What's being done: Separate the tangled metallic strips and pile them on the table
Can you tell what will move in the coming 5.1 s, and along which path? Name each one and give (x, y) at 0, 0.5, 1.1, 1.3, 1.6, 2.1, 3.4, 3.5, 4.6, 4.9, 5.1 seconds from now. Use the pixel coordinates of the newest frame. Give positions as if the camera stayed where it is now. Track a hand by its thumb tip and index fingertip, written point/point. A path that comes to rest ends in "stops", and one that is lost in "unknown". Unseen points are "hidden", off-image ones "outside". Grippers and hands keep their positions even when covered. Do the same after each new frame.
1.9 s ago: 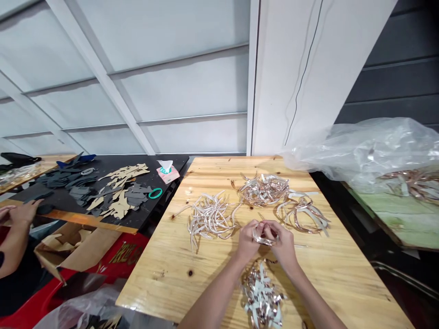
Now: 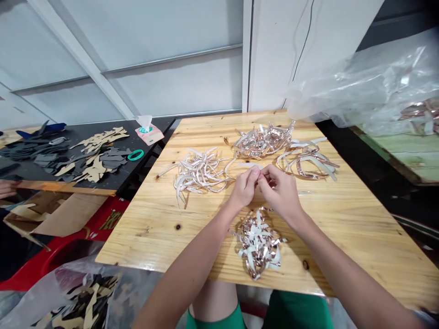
rose-gold metallic strip with white backing: (259, 170) (259, 169) (256, 171) (248, 171) (236, 178) (242, 178) (275, 151) (271, 153) (257, 165) stops
left hand: (257, 169)/(257, 183) (258, 170)/(257, 184) (257, 171)/(258, 185) (262, 180)/(265, 184) unknown
right hand: (259, 176)/(259, 183) (259, 177)/(262, 184) (261, 179)/(263, 186) (246, 178)/(244, 182) (202, 187)/(198, 183) (245, 175)/(241, 184) (292, 145)/(286, 157) (291, 144)/(281, 159) (267, 167)/(266, 178) (270, 166)/(272, 177) (268, 168)/(272, 180)

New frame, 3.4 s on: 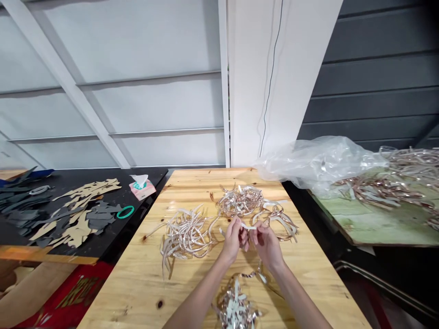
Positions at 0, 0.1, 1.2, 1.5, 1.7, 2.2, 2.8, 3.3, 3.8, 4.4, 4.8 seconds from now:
rose-gold metallic strip with white backing: (248, 228) (246, 229) (237, 235) (239, 236) (239, 235) (238, 232) (237, 236) stops
left hand: (242, 220)/(242, 228) (239, 222)/(241, 231) (232, 225)/(237, 240) (240, 236)/(243, 245) (240, 231)/(242, 247) unknown
right hand: (259, 225)/(256, 235) (259, 223)/(252, 235) (244, 238)/(245, 249) (247, 237)/(249, 248) (246, 239)/(249, 251) (259, 230)/(250, 247) (244, 241)/(247, 251) (250, 237)/(249, 249) (243, 239)/(246, 249) (242, 243)/(243, 253) (244, 241)/(248, 256)

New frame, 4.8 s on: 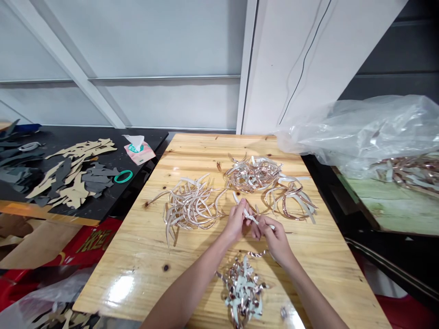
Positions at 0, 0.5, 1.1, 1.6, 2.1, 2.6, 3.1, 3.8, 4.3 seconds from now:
rose-gold metallic strip with white backing: (248, 215) (247, 214) (249, 211) (252, 213) (249, 218) (248, 216) (245, 211) (244, 207) (243, 206)
left hand: (245, 199)/(247, 217) (244, 203)/(251, 219) (255, 207)/(253, 220) (245, 200)/(246, 218) (254, 211)/(257, 225) (250, 206)/(253, 224) (251, 203)/(254, 226) (250, 202)/(253, 226) (247, 199)/(250, 218)
right hand: (258, 221)/(261, 237) (251, 219)/(257, 222) (259, 219)/(261, 230) (266, 224)/(273, 233) (259, 229)/(267, 238) (259, 237)/(267, 243) (257, 250)/(264, 250) (254, 264)/(256, 265) (251, 313)/(255, 308)

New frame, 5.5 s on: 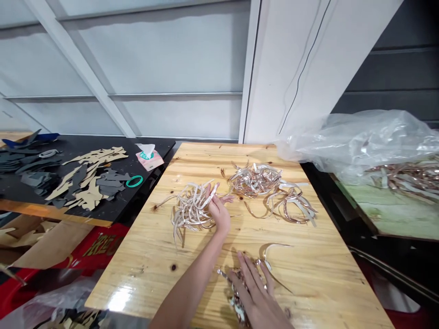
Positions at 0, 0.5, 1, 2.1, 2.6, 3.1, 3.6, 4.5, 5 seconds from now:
rose-gold metallic strip with white backing: hidden (269, 207) (269, 215) (244, 207) (257, 209) (248, 219) (250, 224) (253, 224) (254, 222)
left hand: (216, 193)/(217, 189) (243, 204)/(245, 221) (256, 208)/(256, 222) (237, 199)/(239, 206) (253, 208)/(253, 214) (252, 205)/(252, 222) (253, 206)/(255, 223) (256, 207)/(256, 218) (253, 205)/(254, 215)
right hand: (241, 301)/(229, 271) (264, 226)/(261, 216) (278, 210)/(275, 212) (265, 218)/(255, 209) (261, 217)/(254, 210) (258, 219)/(252, 206) (258, 219)/(252, 207) (259, 220)/(254, 206) (259, 223)/(255, 204)

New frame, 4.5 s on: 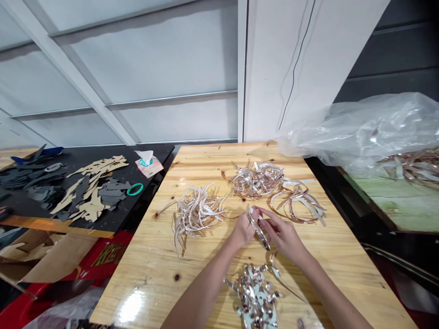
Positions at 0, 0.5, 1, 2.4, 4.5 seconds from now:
rose-gold metallic strip with white backing: (257, 228) (258, 226) (250, 228) (263, 218) (272, 224)
left hand: (259, 210)/(260, 221) (256, 208)/(257, 219) (254, 206)/(255, 221) (264, 218)/(264, 227) (267, 215)/(268, 231)
right hand: (263, 225)/(257, 209) (263, 227)/(257, 207) (261, 220)/(258, 222) (267, 224)/(268, 232) (287, 216)/(290, 225)

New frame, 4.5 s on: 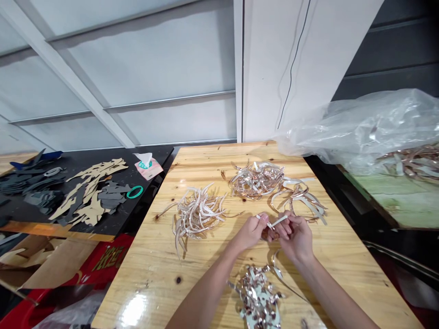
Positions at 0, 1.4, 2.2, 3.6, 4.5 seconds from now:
rose-gold metallic strip with white backing: (273, 224) (280, 223) (278, 228) (278, 219) (256, 213)
left hand: (268, 216)/(269, 231) (266, 214)/(271, 230) (281, 232)/(278, 239) (271, 217)/(274, 227) unknown
right hand: (288, 215)/(291, 225) (309, 214)/(315, 221) (296, 212)/(296, 218) (321, 206)/(322, 208) (269, 216)/(274, 225)

